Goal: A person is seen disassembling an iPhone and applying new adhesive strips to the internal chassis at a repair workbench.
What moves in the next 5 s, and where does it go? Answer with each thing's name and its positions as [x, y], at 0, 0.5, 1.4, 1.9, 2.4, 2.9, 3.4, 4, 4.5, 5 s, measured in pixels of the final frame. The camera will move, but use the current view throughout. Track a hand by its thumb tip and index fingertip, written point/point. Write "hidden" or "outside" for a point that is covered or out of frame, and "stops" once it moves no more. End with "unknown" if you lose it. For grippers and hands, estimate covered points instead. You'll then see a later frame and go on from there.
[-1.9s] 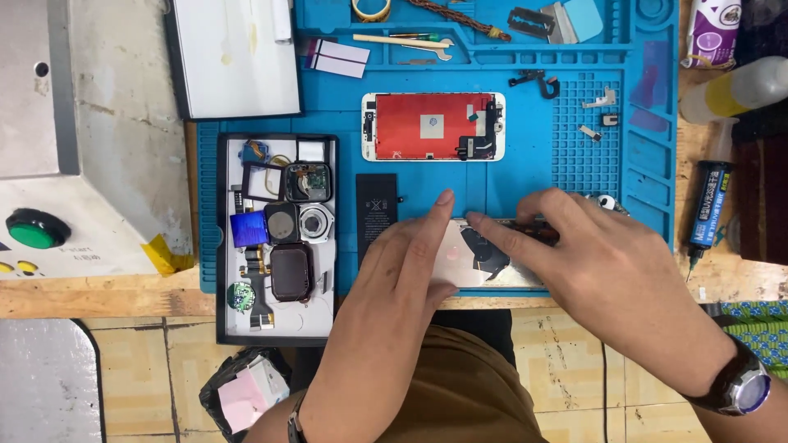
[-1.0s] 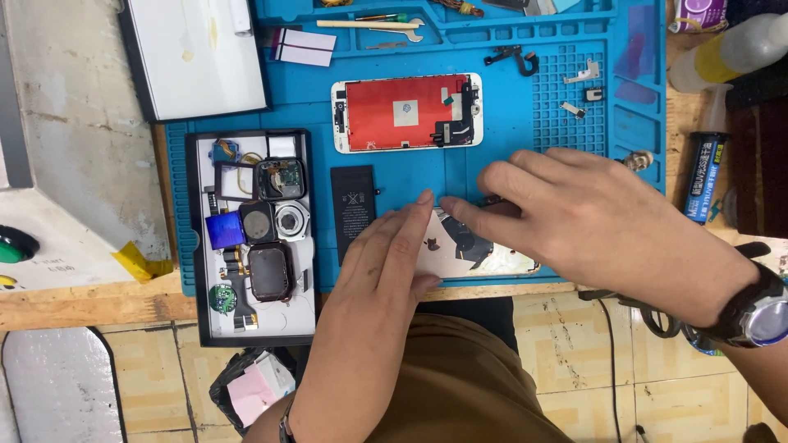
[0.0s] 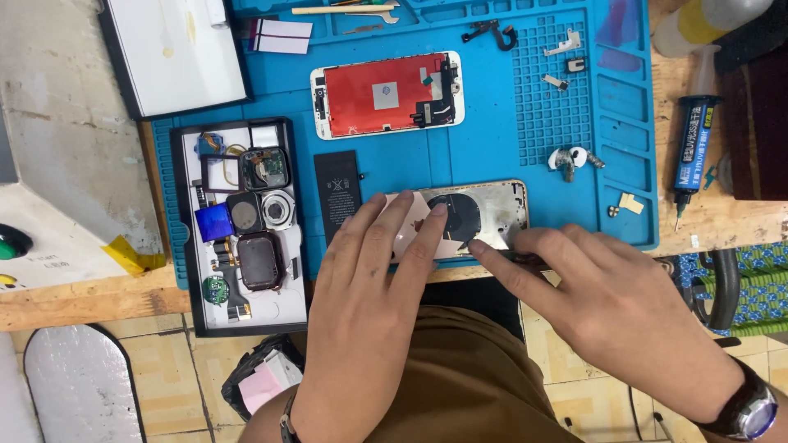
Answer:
thin dark-handled pry tool: [522, 258] [505, 263] [505, 267] [499, 263] hidden hidden hidden hidden hidden hidden
left hand: [424, 265]/[440, 214] [442, 263]/[448, 239] [438, 256]/[451, 235] [440, 249]/[454, 236] [449, 259]/[460, 233] [449, 270]/[455, 229] [447, 264]/[453, 235] [443, 269]/[457, 240] stops
right hand: [542, 269]/[484, 243] [522, 276]/[482, 251] [517, 276]/[482, 252] [522, 271]/[480, 251] [516, 277]/[482, 251] [516, 274]/[481, 251] [507, 279]/[481, 256] [509, 278]/[486, 260] stops

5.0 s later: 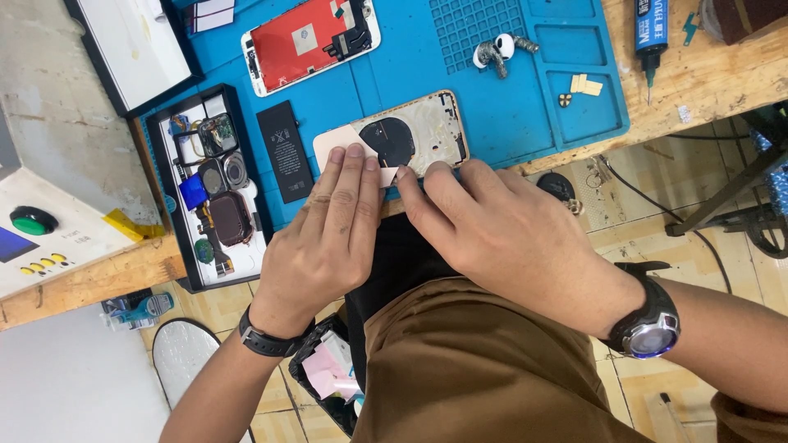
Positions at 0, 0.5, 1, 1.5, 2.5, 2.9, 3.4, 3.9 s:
thin dark-handled pry tool: hidden hidden hidden hidden hidden [445, 189] [417, 186] [402, 169]
pale pink back-glass shard: [387, 177] [387, 177] [387, 177] [387, 176] [373, 166] hidden hidden hidden
left hand: [372, 192]/[377, 161] [375, 193]/[377, 161] [380, 190]/[378, 162] [385, 189]/[383, 169] [371, 192]/[372, 175] [312, 247]/[307, 225] [302, 376]/[305, 379] unknown
right hand: [442, 188]/[413, 171] [444, 188]/[412, 172] [444, 187]/[419, 172] [450, 189]/[425, 181] [449, 185]/[427, 179] [471, 199]/[409, 174] [464, 195]/[369, 174] [447, 182]/[357, 162]

